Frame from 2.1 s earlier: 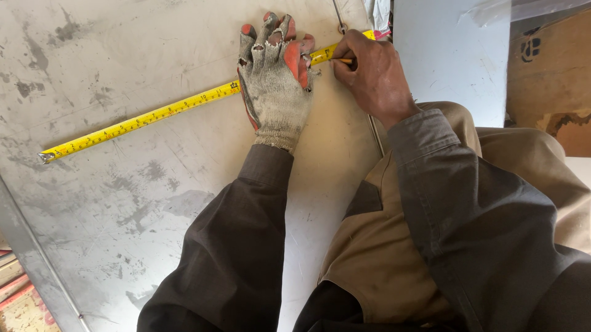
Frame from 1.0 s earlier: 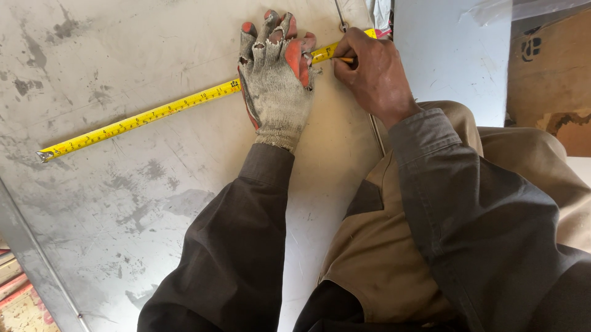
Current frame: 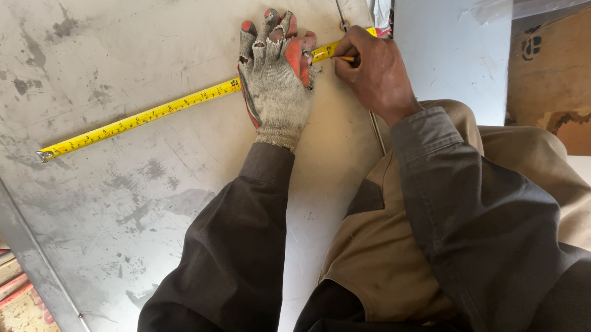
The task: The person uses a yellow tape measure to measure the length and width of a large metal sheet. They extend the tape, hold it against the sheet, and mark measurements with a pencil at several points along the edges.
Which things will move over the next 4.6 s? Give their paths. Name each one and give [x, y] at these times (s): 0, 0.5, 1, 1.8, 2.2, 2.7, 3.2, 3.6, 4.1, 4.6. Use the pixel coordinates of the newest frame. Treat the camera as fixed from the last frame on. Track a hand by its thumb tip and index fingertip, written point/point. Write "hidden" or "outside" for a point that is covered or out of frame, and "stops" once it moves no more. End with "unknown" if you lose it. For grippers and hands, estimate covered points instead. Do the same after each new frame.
short pencil: [346, 58] [346, 58] [346, 58] [346, 59] [346, 59] [345, 75] [348, 56] [375, 63] [412, 51] hidden
left hand: [301, 59]/[311, 35] [295, 68]/[308, 39] [298, 64]/[307, 42] [297, 66]/[306, 35] [297, 67]/[308, 37] [299, 70]/[307, 41] [297, 66]/[309, 36] [295, 67]/[308, 46] [292, 67]/[310, 48] [297, 67]/[313, 47]
right hand: [337, 61]/[339, 56] [337, 61]/[340, 55] [336, 61]/[340, 55] [337, 60]/[340, 56] [336, 60]/[340, 56] [337, 82]/[336, 80] [337, 59]/[341, 56] [360, 67]/[364, 68] [399, 56]/[399, 46] [452, 25]/[442, 25]

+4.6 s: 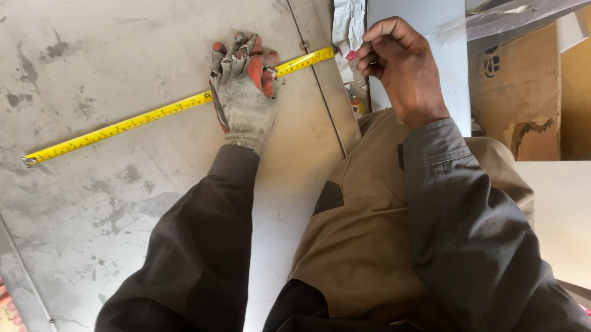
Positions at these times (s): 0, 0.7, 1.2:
yellow tape measure: [183, 105] [218, 94] [219, 83]
left hand: [258, 80]/[271, 62] [282, 64]/[288, 60] [276, 60]/[282, 50]
right hand: [376, 40]/[366, 39] [352, 80]/[338, 69] [333, 102]/[323, 97]

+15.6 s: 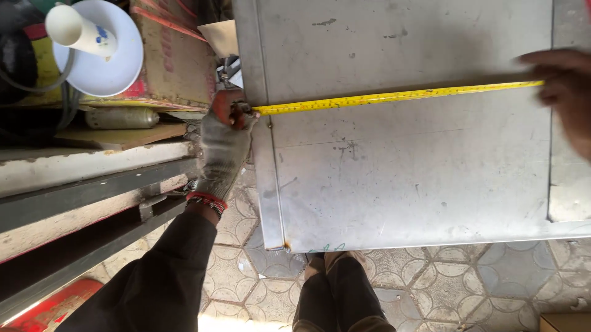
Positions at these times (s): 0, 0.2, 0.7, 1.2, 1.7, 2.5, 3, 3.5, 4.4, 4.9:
yellow tape measure: [402, 96] [407, 97] [376, 98] [372, 99] [372, 99] [374, 99] [375, 99] [422, 91] [446, 97] [451, 99]
short pencil: hidden hidden [396, 105] [385, 108] [382, 108] [386, 105] [386, 106] hidden hidden hidden
long flat metal strip: [573, 28] [573, 28] [573, 28] [573, 28] [573, 28] [573, 28] [573, 28] [573, 28] outside outside
left hand: [254, 113]/[243, 95] [250, 114]/[243, 94] [249, 111]/[251, 100] [249, 109]/[252, 99] [249, 108]/[253, 97] [250, 109]/[256, 97] [250, 110]/[258, 97] [250, 107]/[260, 98] [298, 103]/[312, 92] [324, 118]/[341, 102]
right hand: [518, 100]/[497, 61] [441, 118]/[431, 96] [388, 110]/[386, 99] [377, 109]/[377, 104] [373, 109]/[374, 106] [379, 110]/[378, 105] [377, 111]/[378, 112] [492, 96]/[476, 93] outside outside

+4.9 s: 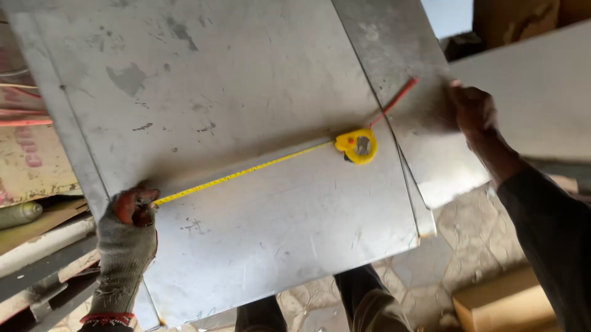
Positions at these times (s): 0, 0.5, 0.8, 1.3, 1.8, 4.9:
yellow tape measure: [263, 166] [272, 180] [277, 181] [274, 176] [267, 173] [279, 159]
long flat metal strip: [402, 60] [427, 34] [391, 52] [339, 25] [378, 49] hidden
left hand: [142, 212]/[155, 195] [173, 237]/[180, 224] [174, 236]/[181, 223] [175, 230]/[182, 210] [161, 213]/[170, 203] [168, 185]/[187, 175]
right hand: [455, 86]/[456, 107] [533, 85]/[525, 86] [529, 78]/[519, 96] outside [340, 156]/[340, 132] unknown

